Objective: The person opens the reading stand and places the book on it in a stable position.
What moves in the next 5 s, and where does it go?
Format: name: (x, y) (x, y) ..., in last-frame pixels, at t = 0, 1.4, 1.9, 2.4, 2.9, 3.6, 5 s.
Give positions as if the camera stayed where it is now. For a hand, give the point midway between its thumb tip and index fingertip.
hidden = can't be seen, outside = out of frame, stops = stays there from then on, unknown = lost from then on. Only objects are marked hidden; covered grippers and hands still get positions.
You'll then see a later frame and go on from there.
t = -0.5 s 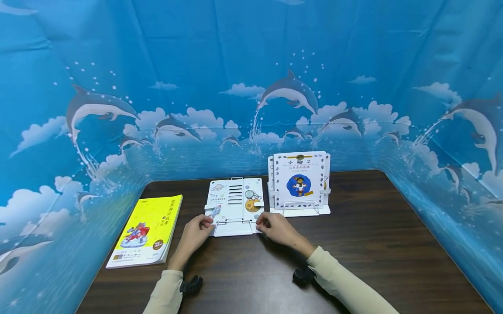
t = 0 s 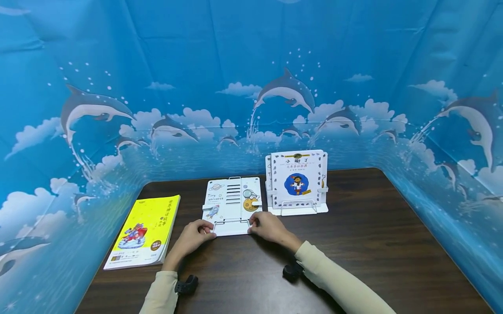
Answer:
white folding reading stand with space cartoons: (232, 205) (233, 206) (233, 206) (231, 205) (229, 204) (226, 200) (218, 206)
left hand: (208, 232) (204, 229) (193, 205) (192, 202) (193, 202) (191, 199) (185, 186)
right hand: (243, 229) (248, 224) (255, 215) (252, 218) (253, 214) (251, 199) (241, 200)

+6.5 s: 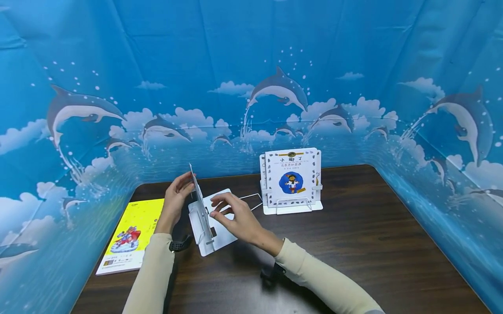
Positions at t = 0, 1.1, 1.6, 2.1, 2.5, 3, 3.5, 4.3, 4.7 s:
white folding reading stand with space cartoons: (204, 215) (205, 214) (208, 213) (212, 209) (212, 207) (217, 200) (223, 195) (225, 194) (228, 193)
left hand: (186, 178) (199, 207) (198, 212) (191, 214) (182, 210) (179, 195) (186, 181) (190, 177) (192, 176)
right hand: (204, 209) (199, 204) (211, 176) (215, 163) (219, 164) (229, 164) (237, 164) (237, 179) (226, 257)

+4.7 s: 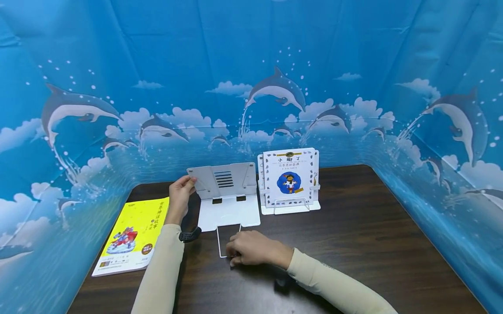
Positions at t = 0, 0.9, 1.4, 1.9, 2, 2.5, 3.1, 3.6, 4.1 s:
left hand: (190, 176) (190, 177) (189, 178) (190, 179) (190, 179) (190, 184) (189, 188) stops
right hand: (224, 258) (225, 250) (223, 212) (228, 215) (229, 214) (230, 213) (230, 213) (233, 212) (252, 187)

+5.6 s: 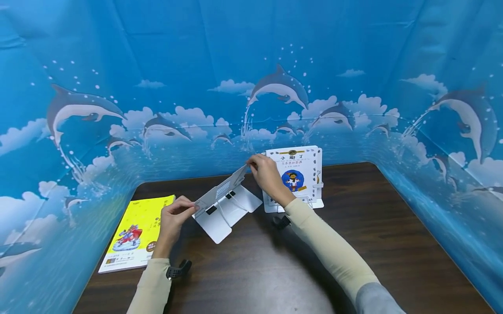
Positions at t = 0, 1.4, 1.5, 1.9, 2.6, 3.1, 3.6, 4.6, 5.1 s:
white folding reading stand with space cartoons: (224, 200) (231, 203) (231, 202) (231, 204) (232, 207) (231, 208) (229, 208) (221, 201) (223, 191)
left hand: (191, 205) (246, 212) (246, 212) (237, 204) (215, 177) (211, 172) (209, 176) (191, 182) (189, 180)
right hand: (241, 164) (217, 160) (217, 160) (218, 161) (247, 184) (245, 211) (243, 213) (244, 191) (245, 173)

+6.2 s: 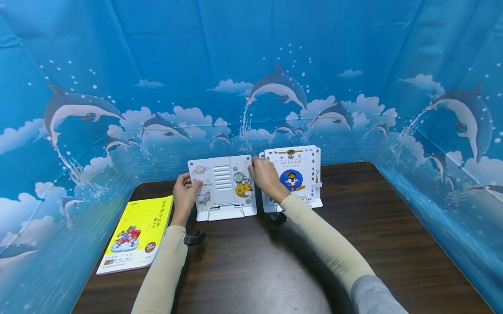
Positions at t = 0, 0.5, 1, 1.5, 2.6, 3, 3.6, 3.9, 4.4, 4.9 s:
yellow book: (138, 233) (138, 233) (138, 233) (138, 233) (156, 229) (160, 228) (160, 226) (159, 223) (167, 206) (186, 187)
left hand: (189, 177) (188, 180) (167, 190) (135, 211) (134, 227) (137, 226) (135, 221) (135, 219) (141, 203) (161, 191)
right hand: (243, 166) (244, 168) (229, 192) (199, 223) (179, 232) (181, 228) (180, 233) (181, 229) (191, 211) (213, 191)

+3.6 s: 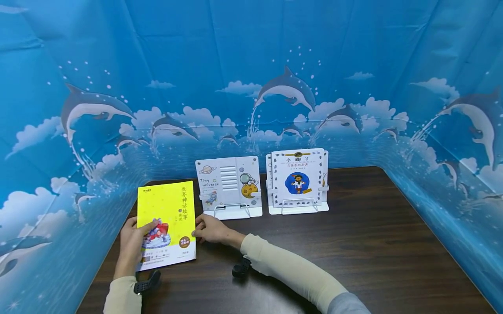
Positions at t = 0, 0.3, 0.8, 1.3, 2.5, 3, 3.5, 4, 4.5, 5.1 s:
yellow book: (167, 223) (166, 221) (174, 204) (193, 186) (220, 163) (220, 166) (219, 166) (218, 165) (221, 168) (225, 172)
left hand: (143, 218) (143, 216) (149, 201) (168, 189) (195, 166) (196, 171) (196, 170) (195, 170) (196, 170) (199, 173)
right hand: (186, 231) (187, 228) (198, 210) (219, 191) (242, 169) (242, 170) (242, 167) (243, 173) stops

